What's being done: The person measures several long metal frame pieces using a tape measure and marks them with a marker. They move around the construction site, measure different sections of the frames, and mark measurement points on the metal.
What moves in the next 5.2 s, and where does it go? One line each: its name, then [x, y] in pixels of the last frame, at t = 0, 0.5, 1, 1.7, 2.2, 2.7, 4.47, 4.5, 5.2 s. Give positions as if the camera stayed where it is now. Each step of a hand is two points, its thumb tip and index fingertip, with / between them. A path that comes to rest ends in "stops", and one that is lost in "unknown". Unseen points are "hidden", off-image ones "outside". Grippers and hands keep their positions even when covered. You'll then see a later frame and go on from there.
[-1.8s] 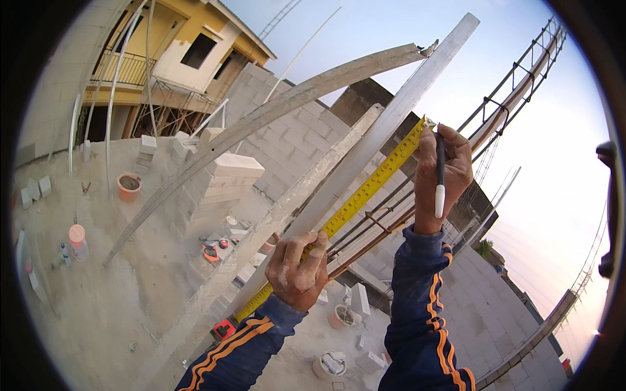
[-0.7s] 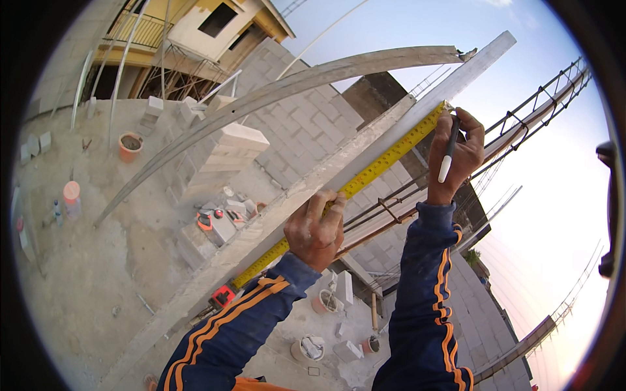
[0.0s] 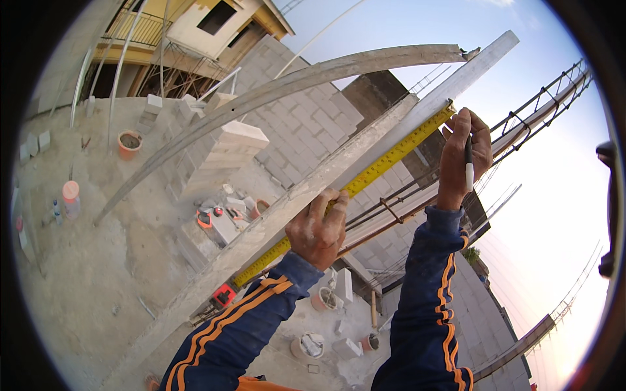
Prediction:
yellow tape measure with red case: [364, 179] [370, 171] [371, 170] [426, 142] [467, 98] [460, 96] [459, 97] [461, 92] [461, 91]
black marker with white cap: [468, 161] [493, 133] [491, 128] [502, 128] [523, 76] [513, 72] [531, 86] [534, 85] [530, 65]
left hand: [337, 209]/[346, 195] [336, 207]/[343, 195] [337, 207]/[343, 195] [378, 191]/[389, 180] [434, 134]/[443, 121] [435, 131]/[442, 118] [428, 130]/[436, 116] [428, 129]/[436, 115] [423, 133]/[435, 116]
right hand: [464, 116]/[463, 113] [471, 106]/[465, 108] [466, 105]/[460, 108] [489, 96]/[493, 96] [510, 60]/[519, 63] [501, 59]/[511, 59] [515, 62]/[511, 64] [520, 62]/[514, 63] [511, 51]/[508, 58]

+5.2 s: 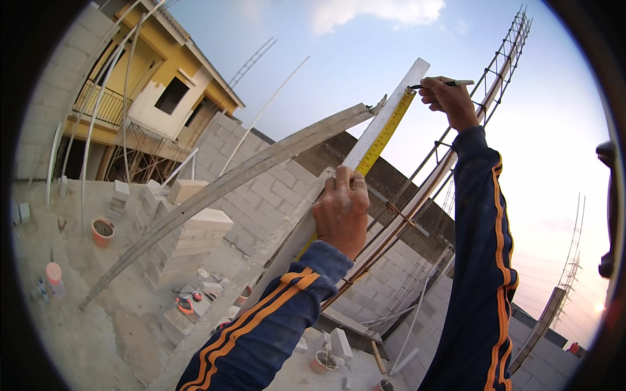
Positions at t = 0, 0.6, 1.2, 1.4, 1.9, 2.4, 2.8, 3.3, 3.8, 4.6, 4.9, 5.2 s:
yellow tape measure with red case: [378, 146] [378, 147] [332, 296] [294, 336] hidden hidden hidden hidden hidden hidden hidden hidden
black marker with white cap: [446, 84] [470, 112] [340, 347] outside hidden hidden hidden hidden hidden hidden hidden hidden
left hand: [351, 198]/[357, 179] [351, 203]/[358, 183] [330, 331]/[316, 326] [286, 375]/[278, 372] unknown
right hand: [424, 80]/[423, 88] [450, 99]/[443, 104] [319, 329]/[332, 328] outside/[244, 384] unknown

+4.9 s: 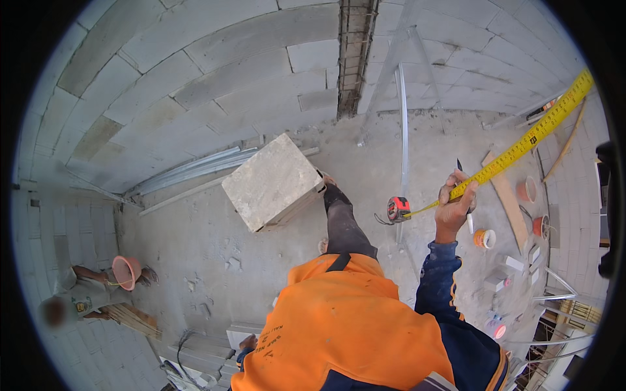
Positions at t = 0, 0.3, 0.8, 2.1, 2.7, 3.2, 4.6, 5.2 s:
yellow tape measure with red case: [499, 165] [516, 179] [525, 169] [354, 41] [314, 11] [401, 48] [385, 133] [387, 128]
black marker with white cap: [466, 195] [480, 201] [480, 218] [413, 136] [343, 99] [335, 94] [380, 137] [381, 135]
left hand: [256, 335]/[255, 334] [237, 285]/[238, 286] [307, 182]/[306, 176] [312, 169]/[310, 164] [311, 154]/[321, 145] [311, 162]/[308, 157] [361, 148]/[358, 155] [364, 144]/[364, 146]
right hand: [477, 186]/[455, 173] [494, 197]/[472, 180] [484, 209]/[468, 200] [403, 122]/[393, 125] [336, 79]/[323, 83] [333, 77]/[332, 78] [375, 126]/[378, 126] [374, 127]/[378, 127]

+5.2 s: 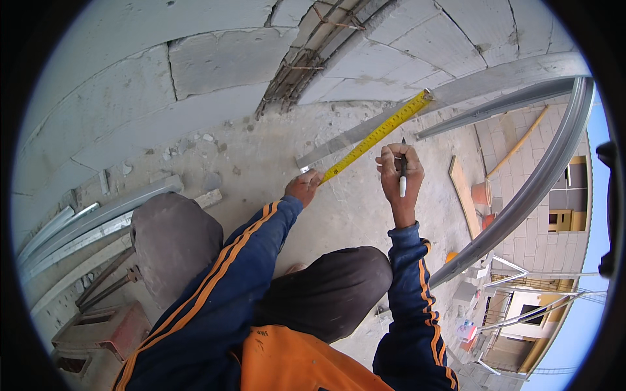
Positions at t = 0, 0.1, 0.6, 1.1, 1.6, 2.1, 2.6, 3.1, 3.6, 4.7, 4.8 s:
yellow tape measure with red case: [372, 140] [368, 138] [360, 149] [369, 162] [377, 156] [379, 151] [391, 147] [398, 142] stops
black marker with white cap: [403, 171] [400, 164] [383, 166] [396, 177] [410, 177] [416, 172] [425, 171] [433, 167] [436, 166] stops
left hand: [321, 175]/[315, 177] [318, 177]/[313, 178] [316, 184]/[313, 183] [322, 179]/[318, 181] [324, 166]/[321, 168] [328, 164]/[326, 164] [330, 164]/[326, 163] [333, 162]/[330, 160] stops
right hand: [383, 149]/[390, 148] [383, 142]/[395, 140] [364, 148]/[368, 151] [383, 159]/[383, 163] [398, 154]/[398, 157] [402, 146]/[403, 149] [412, 141]/[412, 146] [419, 138]/[418, 141] [421, 138]/[422, 141] stops

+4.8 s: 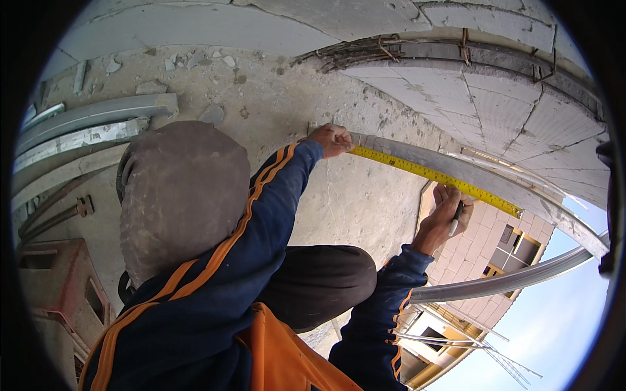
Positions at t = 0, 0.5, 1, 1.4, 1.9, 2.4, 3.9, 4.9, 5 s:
yellow tape measure with red case: [428, 173] [429, 174] [427, 175] [414, 169] [397, 146] [393, 141] [420, 163] [431, 162] [434, 162]
black marker with white cap: [456, 217] [457, 218] [462, 234] [466, 247] [491, 243] [497, 241] [484, 236] [512, 249] [511, 249]
left hand: [351, 147]/[345, 144] [352, 148]/[347, 145] [349, 147]/[342, 146] [340, 144]/[333, 142] [332, 137]/[326, 134] [330, 137]/[327, 133] [330, 135]/[327, 133] [278, 156]/[263, 159] [279, 151]/[263, 156]
right hand: [458, 189]/[455, 190] [459, 189]/[456, 191] [453, 189]/[451, 190] [483, 231]/[480, 218] [509, 231]/[509, 216] [509, 226]/[509, 212] [502, 214]/[506, 212] [533, 243]/[538, 233] [532, 244]/[538, 235]

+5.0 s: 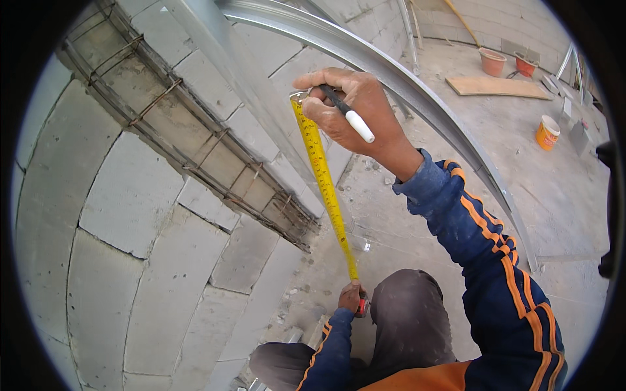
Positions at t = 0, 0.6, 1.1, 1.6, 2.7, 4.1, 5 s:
yellow tape measure with red case: [329, 195] [355, 229] [345, 230] [365, 248] [275, 156] [276, 151] [281, 150]
black marker with white cap: [345, 111] [382, 103] hidden hidden [351, 215] [340, 217] [353, 223]
left hand: [355, 280]/[362, 287] [345, 307]/[344, 328] [292, 296]/[294, 317] [291, 338]/[287, 336] [240, 109]/[216, 105] [234, 100]/[205, 88] [233, 99]/[205, 86]
right hand: [308, 98]/[301, 84] [364, 99]/[366, 90] [415, 144]/[417, 136] [442, 158]/[444, 150] [332, 210]/[339, 196] [325, 211]/[331, 189] [337, 211]/[336, 207]

